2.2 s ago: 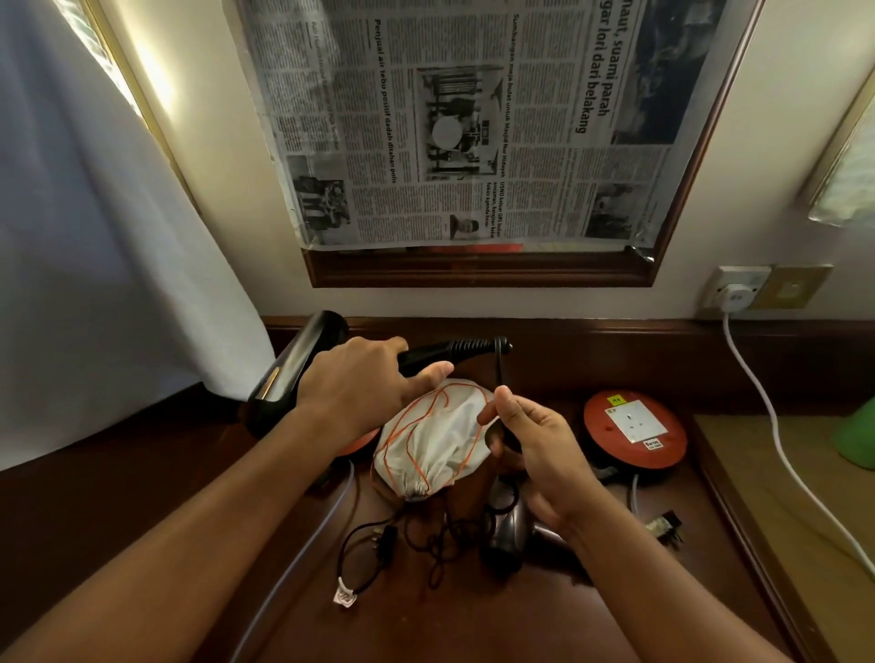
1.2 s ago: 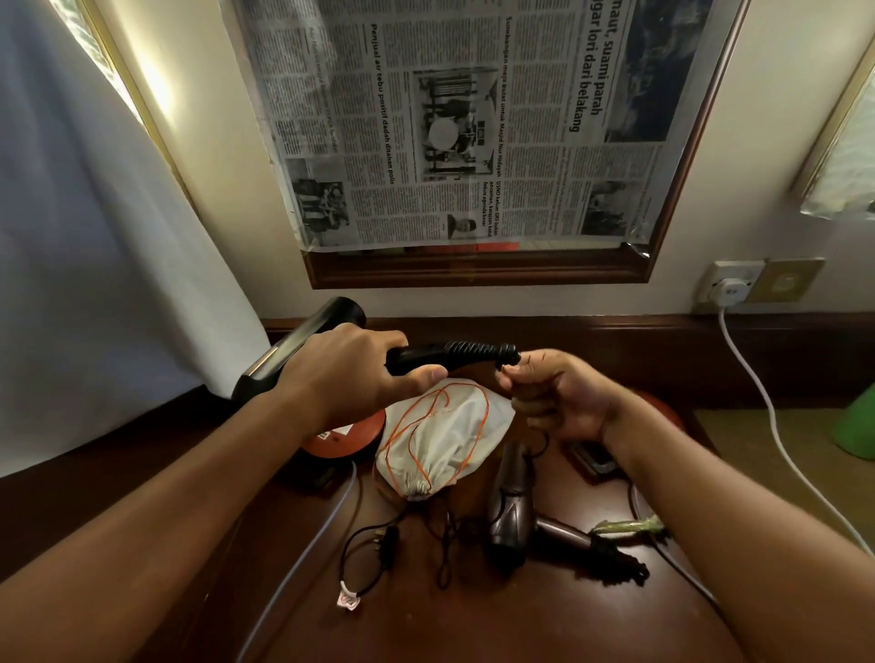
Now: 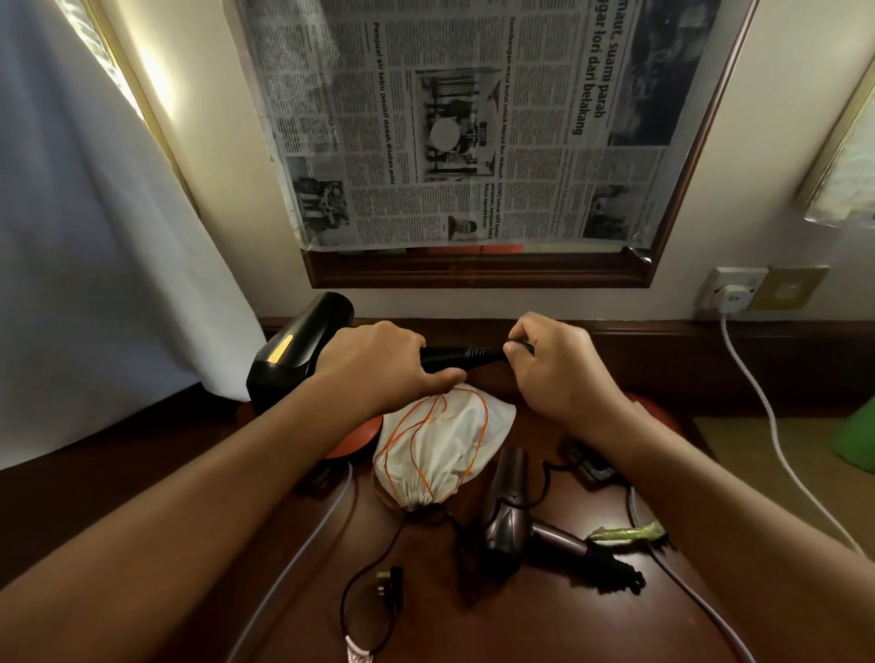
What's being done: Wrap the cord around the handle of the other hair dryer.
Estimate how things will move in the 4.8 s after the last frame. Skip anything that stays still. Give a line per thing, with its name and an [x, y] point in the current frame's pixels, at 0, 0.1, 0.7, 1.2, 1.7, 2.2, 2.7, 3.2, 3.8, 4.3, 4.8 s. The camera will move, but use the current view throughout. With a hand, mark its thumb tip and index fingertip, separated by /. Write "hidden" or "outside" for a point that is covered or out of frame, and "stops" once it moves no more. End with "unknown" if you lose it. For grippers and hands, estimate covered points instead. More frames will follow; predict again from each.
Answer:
black hair dryer with cord: [342, 351] [346, 351] [361, 346] [366, 349] [351, 349] [339, 351] [353, 359] [369, 342] [377, 336] [361, 342] [350, 337]
left hand: [466, 369]/[409, 364] [470, 362]/[413, 358] [474, 351]/[425, 328] [475, 356]/[425, 365] [464, 378]/[418, 369] [459, 387]/[409, 366] [470, 363]/[416, 370] [481, 347]/[427, 318] [490, 341]/[440, 332] [482, 359]/[435, 349] [471, 380]/[431, 340]
right hand: [508, 337]/[509, 351] [515, 338]/[513, 349] [515, 384]/[497, 409] [522, 411]/[512, 426] [514, 366]/[516, 365] [502, 321]/[508, 327] [505, 341]/[505, 347] [513, 385]/[495, 399] [513, 376]/[504, 408] [515, 353]/[514, 372] [503, 329]/[515, 333]

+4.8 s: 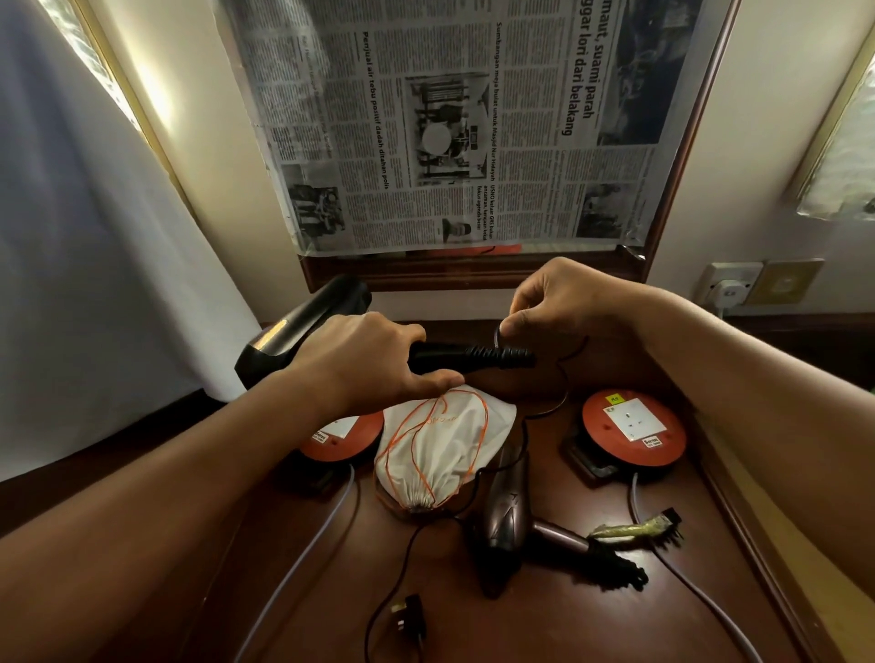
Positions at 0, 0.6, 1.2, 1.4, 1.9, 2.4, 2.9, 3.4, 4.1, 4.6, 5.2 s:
black hair dryer with cord: [344, 340] [341, 357] [344, 347] [351, 341] [355, 338] [354, 342] [363, 350] [363, 365] [365, 346] [370, 334] [372, 338]
left hand: [463, 380]/[425, 341] [457, 382]/[403, 372] [461, 350]/[411, 333] [468, 346]/[417, 329] [470, 346]/[422, 328] [469, 349]/[425, 343] [476, 375]/[431, 355] [481, 400]/[427, 374] [479, 351]/[430, 331] [488, 343]/[436, 335] [490, 350]/[443, 346]
right hand: [495, 330]/[507, 332] [486, 332]/[494, 341] [504, 358]/[486, 373] [497, 378]/[479, 386] [495, 377]/[492, 429] [486, 369]/[488, 414] [512, 349]/[515, 367] [513, 338]/[508, 337] [509, 388]/[494, 391] [501, 373]/[491, 415] [501, 371]/[489, 407]

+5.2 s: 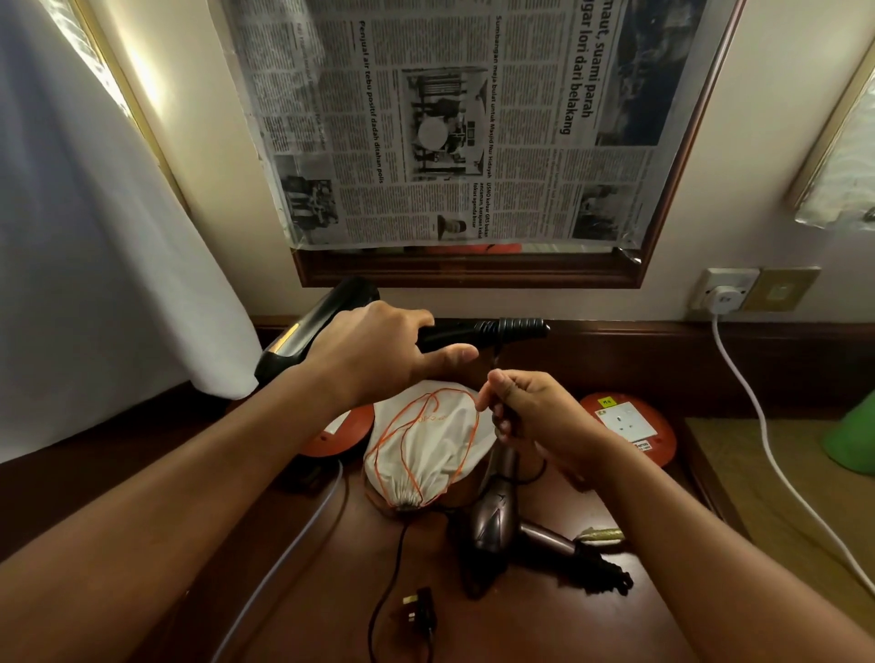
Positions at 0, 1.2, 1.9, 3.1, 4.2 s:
black hair dryer with cord: [358, 335] [332, 337] [337, 323] [344, 318] [346, 334]
left hand: [476, 351]/[431, 345] [454, 377]/[407, 344] [461, 347]/[407, 320] [473, 352]/[422, 315] [445, 367]/[426, 344]
right hand: [489, 372]/[476, 408] [482, 320]/[473, 321] [499, 349]/[472, 356] [472, 380]/[454, 406] [493, 341]/[491, 340]

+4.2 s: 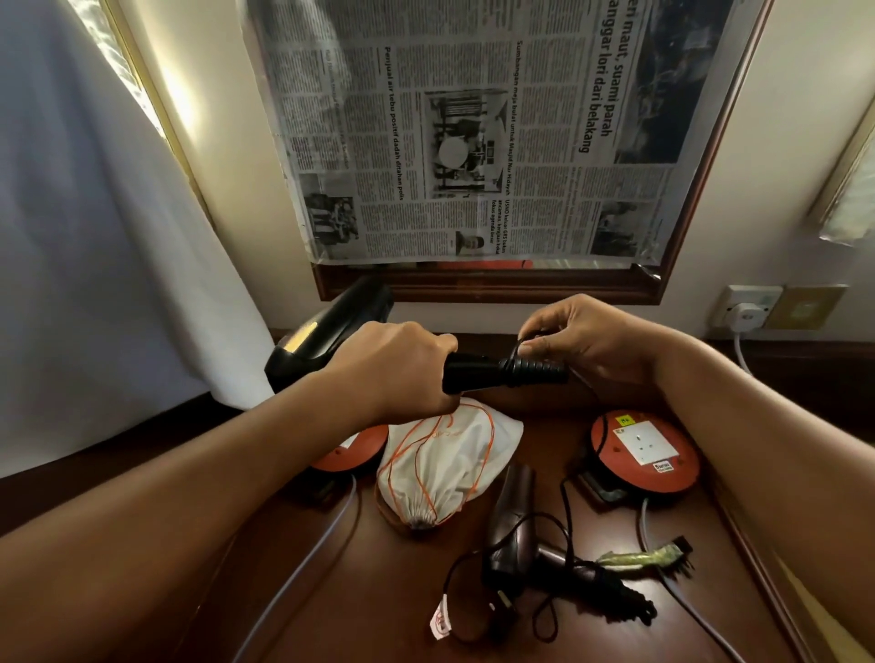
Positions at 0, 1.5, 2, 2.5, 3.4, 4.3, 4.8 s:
black hair dryer with cord: [369, 347] [362, 377] [335, 370] [336, 376] [395, 381] [385, 412] [372, 409]
left hand: [467, 382]/[448, 358] [450, 395]/[436, 383] [424, 386]/[409, 367] [424, 398]/[410, 381] [491, 407]/[471, 395] [478, 446]/[467, 422] [468, 430]/[451, 416]
right hand: [516, 356]/[513, 355] [506, 376]/[494, 387] [463, 420]/[449, 404] [445, 426]/[420, 447] [510, 410]/[515, 470] [530, 389]/[526, 405] [508, 396]/[503, 401]

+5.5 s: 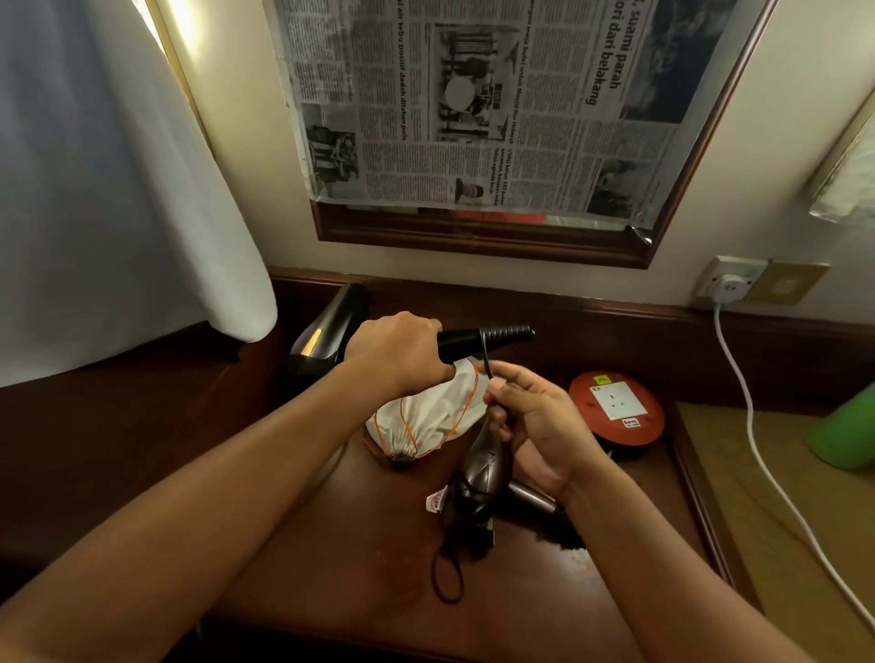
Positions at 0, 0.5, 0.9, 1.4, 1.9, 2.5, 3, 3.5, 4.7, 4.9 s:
black hair dryer with cord: [366, 342] [370, 341] [367, 350] [357, 350] [350, 366] [347, 386] [348, 369] [357, 364] [381, 377] [371, 383]
left hand: [456, 359]/[433, 342] [464, 358]/[443, 341] [464, 364]/[441, 351] [455, 372]/[432, 359] [440, 405]/[433, 378] [425, 411]/[415, 394] [433, 389]/[419, 367] [442, 381]/[433, 354] [450, 424]/[450, 396] [434, 426]/[441, 395]
right hand: [490, 389]/[481, 364] [487, 393]/[466, 422] [484, 396]/[483, 449] [472, 386]/[468, 432] [480, 379]/[475, 380] [474, 390]/[461, 396] [471, 400]/[461, 406] [457, 402]/[454, 420] [491, 399]/[484, 414] [470, 375]/[457, 393]

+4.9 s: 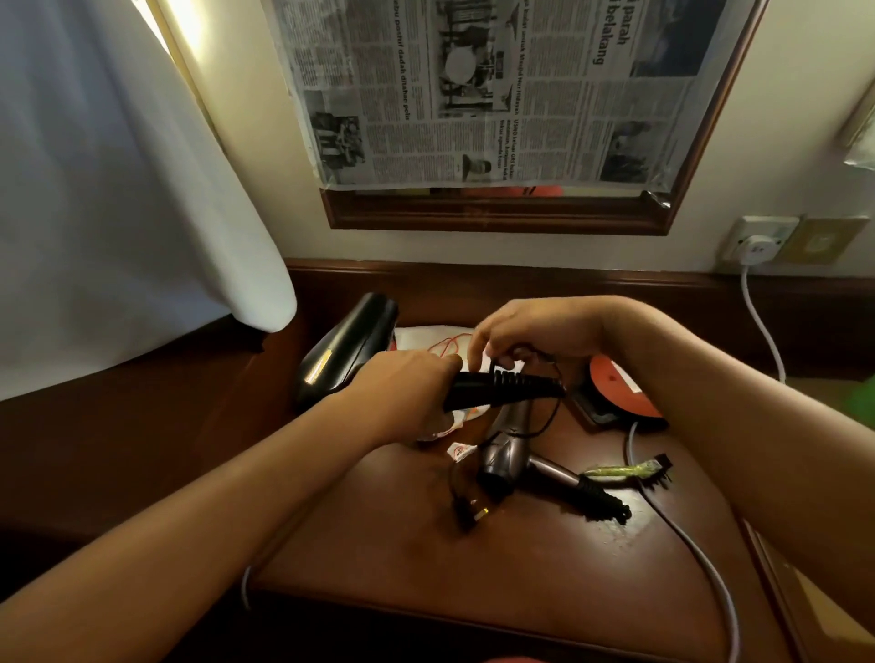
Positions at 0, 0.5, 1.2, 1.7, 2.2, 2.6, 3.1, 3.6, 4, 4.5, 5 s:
black hair dryer with cord: [386, 364] [388, 377] [364, 399] [371, 391] [384, 370] [380, 373] [359, 373] [350, 371] [356, 376] [358, 374] [366, 380]
left hand: [450, 402]/[455, 372] [467, 398]/[451, 364] [349, 378]/[349, 345] [356, 371]/[353, 340] [360, 349]/[351, 312] [359, 349]/[352, 312] [341, 350]/[326, 314] [326, 350]/[307, 320] [324, 351]/[311, 323] [323, 347]/[317, 322] [326, 348]/[336, 323]
right hand: [482, 350]/[470, 369] [474, 405]/[469, 384] [439, 418]/[437, 397] [443, 413]/[436, 336] [490, 349]/[497, 358] [466, 352]/[467, 359] [463, 386]/[449, 383] [438, 386]/[426, 430] [442, 409]/[431, 434] [443, 407]/[436, 449] [450, 409]/[443, 433]

